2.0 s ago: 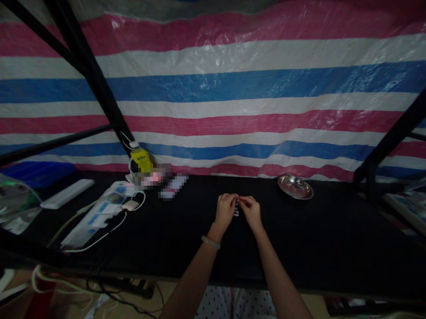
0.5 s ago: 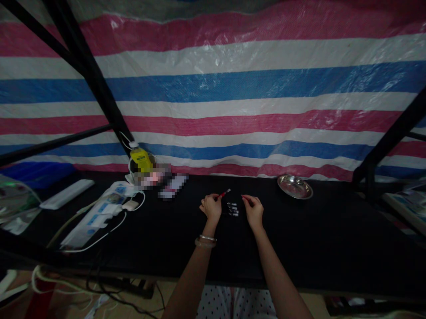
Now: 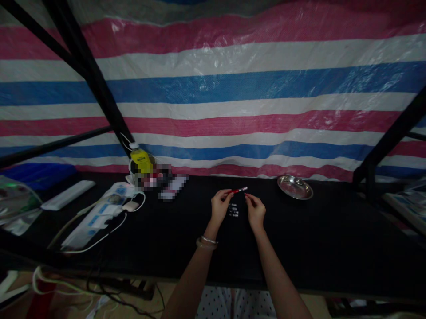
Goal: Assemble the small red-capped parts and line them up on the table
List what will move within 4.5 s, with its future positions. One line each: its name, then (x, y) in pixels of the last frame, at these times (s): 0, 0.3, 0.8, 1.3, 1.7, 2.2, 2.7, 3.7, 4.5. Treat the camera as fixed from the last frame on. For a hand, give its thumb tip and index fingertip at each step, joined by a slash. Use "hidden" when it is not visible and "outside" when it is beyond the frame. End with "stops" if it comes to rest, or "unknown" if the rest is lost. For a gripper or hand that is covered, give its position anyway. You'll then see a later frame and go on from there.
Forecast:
red pen: (236, 191) (238, 193) (230, 193) (232, 193) (233, 195) (231, 193) (236, 194) (234, 193) (229, 196)
left hand: (232, 194)/(232, 191) (233, 194)/(232, 190) (224, 191)/(225, 187) (227, 191)/(227, 189) (228, 190)/(228, 191) (227, 189)/(226, 192) (231, 194)/(230, 193) (226, 190)/(226, 190) (220, 194)/(222, 195)
right hand: (247, 197)/(246, 194) (246, 197)/(245, 195) (245, 197)/(241, 194) (245, 197)/(242, 192) (243, 200)/(242, 190) (240, 202)/(240, 197) (240, 201)/(244, 191) (244, 196)/(244, 194) (240, 199)/(240, 197)

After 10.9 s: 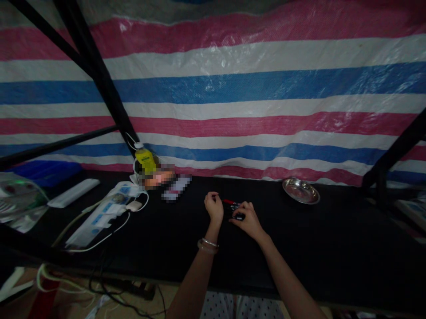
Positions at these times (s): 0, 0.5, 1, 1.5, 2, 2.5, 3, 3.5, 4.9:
black pen: (232, 216) (238, 201) (239, 205) (237, 205) (238, 205) (239, 205) (239, 203) (238, 205) (230, 225)
left hand: (215, 197)/(217, 194) (226, 195)/(227, 192) (241, 201)/(241, 208) (234, 196)/(234, 206) (240, 199)/(237, 206) (243, 203)/(239, 203) (242, 201)/(238, 193) (240, 198)/(237, 206) (236, 225)/(227, 223)
right hand: (230, 220)/(233, 216) (250, 199)/(249, 205) (243, 205)/(245, 212) (248, 207)/(243, 203) (247, 208)/(245, 203) (248, 203)/(246, 205) (246, 207)/(244, 205) (252, 204)/(249, 202) (253, 202)/(251, 200)

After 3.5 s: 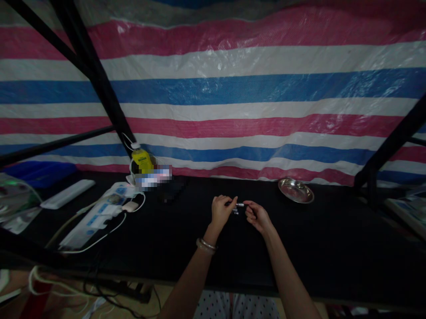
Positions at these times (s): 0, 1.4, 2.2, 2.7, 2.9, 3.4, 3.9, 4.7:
black pen: (234, 205) (226, 224) (228, 219) stops
black pen: (232, 213) (232, 213) (230, 212) (239, 193) (244, 193) (255, 191) (232, 201) (230, 207)
left hand: (237, 198)/(234, 205) (232, 225)/(224, 223) (234, 223)/(231, 214) (223, 201)/(220, 192) (224, 204)/(222, 194) (227, 208)/(228, 195) (229, 208)/(228, 194) (238, 228)/(234, 201)
right hand: (248, 204)/(246, 202) (249, 202)/(247, 200) (236, 214)/(235, 211) (246, 201)/(245, 200) (249, 199)/(249, 200) (254, 197)/(252, 198) (240, 209)/(238, 207) (240, 209)/(242, 207)

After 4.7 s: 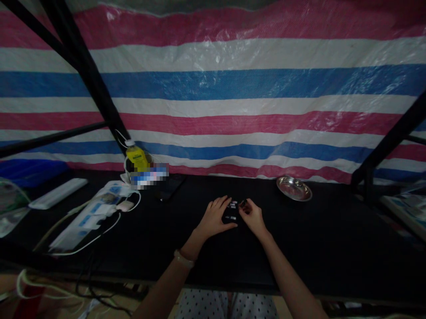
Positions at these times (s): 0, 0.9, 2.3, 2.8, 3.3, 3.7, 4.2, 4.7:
left hand: (236, 227)/(232, 199) (235, 225)/(229, 199) (226, 207)/(232, 202) (224, 205)/(228, 199) (225, 210)/(229, 207) stops
right hand: (239, 207)/(240, 205) (240, 209)/(240, 208) (238, 208)/(236, 202) (240, 206)/(238, 201) (249, 201)/(245, 198) (249, 206)/(244, 200) (252, 203)/(248, 198) (262, 204)/(259, 195)

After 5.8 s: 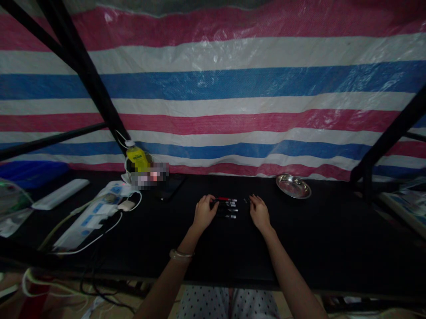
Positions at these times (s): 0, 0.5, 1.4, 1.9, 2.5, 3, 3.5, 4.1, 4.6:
black pen: (226, 206) (227, 205) (231, 195) (243, 193) (229, 203) (227, 202) (226, 203) (225, 208) (225, 209)
left hand: (217, 203)/(216, 200) (219, 205)/(216, 200) (216, 198)/(215, 196) (220, 200)/(217, 190) (226, 207)/(228, 200) (222, 205)/(227, 199) (221, 206)/(227, 201) (221, 207)/(228, 207) (221, 206)/(227, 206)
right hand: (252, 202)/(249, 196) (238, 207)/(234, 204) (242, 199)/(241, 199) (246, 197)/(246, 197) (240, 204)/(237, 203) (246, 197)/(244, 195) (249, 200)/(246, 199) (239, 203)/(236, 199) (237, 204)/(235, 203)

